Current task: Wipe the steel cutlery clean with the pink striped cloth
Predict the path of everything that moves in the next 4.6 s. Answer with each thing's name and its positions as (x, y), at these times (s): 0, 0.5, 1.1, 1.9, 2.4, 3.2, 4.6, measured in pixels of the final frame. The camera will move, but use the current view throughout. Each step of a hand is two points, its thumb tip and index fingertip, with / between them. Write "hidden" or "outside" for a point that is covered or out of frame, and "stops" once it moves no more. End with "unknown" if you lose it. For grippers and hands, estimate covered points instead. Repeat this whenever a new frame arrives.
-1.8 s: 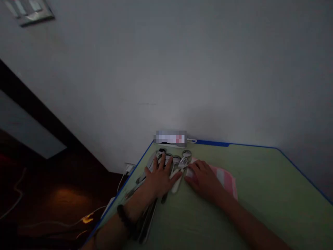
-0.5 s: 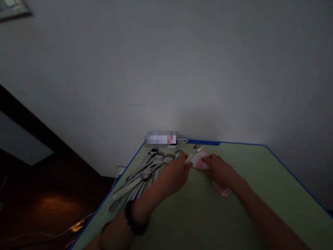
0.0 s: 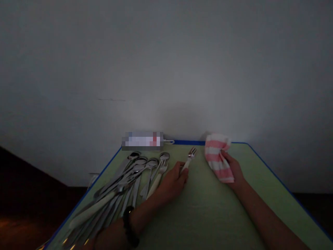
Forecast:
pink and white striped cloth: (217, 158) (223, 149) (190, 158) (195, 161) (197, 163) (197, 162) hidden
small steel fork with cream handle: (187, 163) (188, 164) (183, 175) (193, 166) (188, 176) (190, 176) (200, 166)
left hand: (187, 169)/(188, 169) (188, 170)/(190, 165) (190, 176)/(193, 167) (192, 174)/(195, 174) (194, 177)/(198, 175) (196, 180)/(200, 177) (197, 182)/(195, 192)
right hand: (219, 152)/(213, 150) (230, 144)/(221, 141) (197, 158)/(195, 154) unknown

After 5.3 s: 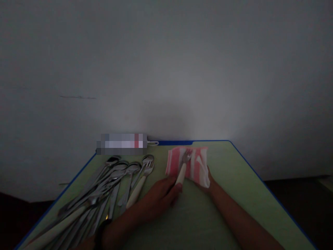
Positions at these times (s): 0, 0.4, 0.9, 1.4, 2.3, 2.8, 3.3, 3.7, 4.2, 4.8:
pink and white striped cloth: hidden (180, 163) (181, 163) (181, 163) (181, 164) (182, 161) (181, 162) (185, 160) stops
small steel fork with cream handle: (183, 169) (179, 179) (182, 179) (181, 179) (179, 181) (179, 177) (178, 177) (184, 175) (182, 174) (182, 173)
left hand: (181, 183)/(178, 198) (183, 186)/(181, 197) (184, 191)/(183, 194) (181, 191)/(184, 187) (179, 190)/(183, 187) (183, 185)/(185, 181) (182, 184)/(185, 181) (181, 186)/(181, 194) (181, 183)/(178, 193) (180, 183)/(182, 184)

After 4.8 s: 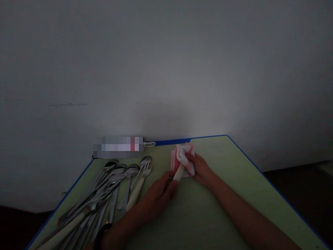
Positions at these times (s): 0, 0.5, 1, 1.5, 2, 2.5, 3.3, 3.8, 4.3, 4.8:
pink and white striped cloth: (183, 159) (181, 159) (184, 157) (184, 156) (186, 155) (181, 158) (173, 172) (176, 173) (176, 175) (187, 168)
small steel fork with cream handle: (180, 172) (179, 175) (180, 176) (176, 172) (181, 172) (177, 172) (165, 170) (168, 171) (171, 170) (180, 162)
left hand: (178, 183)/(180, 184) (177, 183)/(179, 185) (178, 186)/(181, 187) (175, 179)/(180, 181) (179, 183)/(179, 178) (176, 179)/(170, 183) (159, 169)/(164, 165) (165, 173)/(170, 172) (170, 175)/(172, 173) (167, 169)/(169, 167)
right hand: (186, 154)/(183, 154) (185, 158)/(180, 159) (189, 152)/(183, 155) (186, 156)/(184, 155) (192, 148)/(184, 154) (185, 158)/(178, 161) (178, 174)/(171, 170) (179, 175)/(172, 168) (177, 177)/(173, 171) (187, 164)/(185, 167)

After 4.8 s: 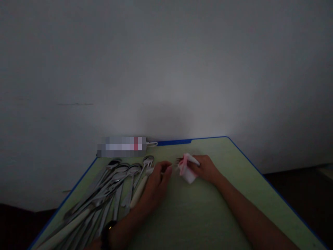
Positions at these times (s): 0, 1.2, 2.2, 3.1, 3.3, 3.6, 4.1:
pink and white striped cloth: (188, 167) (180, 175) (183, 167) (180, 164) (179, 154) (183, 160) (187, 168)
small steel fork with cream handle: (182, 162) hidden (176, 168) (169, 167) (167, 166) (174, 169) (178, 168)
left hand: (170, 168)/(172, 167) (171, 170)/(175, 179) (168, 167)/(170, 179) (165, 166)/(168, 180) (164, 165)/(168, 178) (171, 170)/(173, 180) (170, 168)/(172, 179)
right hand: (188, 163)/(187, 167) (180, 176)/(182, 173) (182, 168)/(181, 163) (181, 168)/(177, 160) (183, 168)/(179, 163) (179, 170)/(176, 162) (187, 163)/(186, 165)

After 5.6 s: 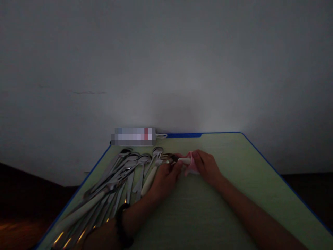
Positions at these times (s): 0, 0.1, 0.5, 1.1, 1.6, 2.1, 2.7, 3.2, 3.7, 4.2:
pink and white striped cloth: (192, 164) (193, 163) (214, 152) (206, 159) (191, 166) (182, 156) (196, 158) (195, 156) (193, 155) (194, 161)
small steel fork with cream handle: (178, 160) (178, 159) (181, 165) (186, 172) (175, 164) (166, 163) (173, 165) (178, 167) (185, 169) (186, 170)
left hand: (183, 162)/(185, 163) (181, 160)/(184, 161) (181, 161)/(186, 168) (193, 179)/(191, 182) (189, 168)/(185, 166) (174, 157)/(174, 171) (183, 164)/(182, 172) (187, 169)/(188, 161) (188, 173)/(194, 165) (187, 176)/(191, 174)
right hand: (194, 155)/(191, 161) (194, 154)/(192, 161) (219, 137)/(213, 142) (205, 144)/(198, 152) (194, 152)/(191, 154) (184, 174)/(185, 152) (208, 143)/(204, 145) (205, 149)/(207, 140) stops

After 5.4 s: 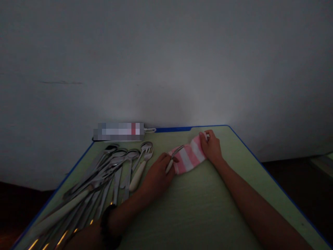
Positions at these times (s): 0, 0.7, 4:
pink and white striped cloth: (189, 155) (188, 152) (181, 152)
left hand: (173, 165)/(180, 162) (176, 166)/(179, 167) (177, 162)/(177, 174)
right hand: (202, 134)/(203, 135) (202, 135)/(201, 132) (181, 148)/(177, 147)

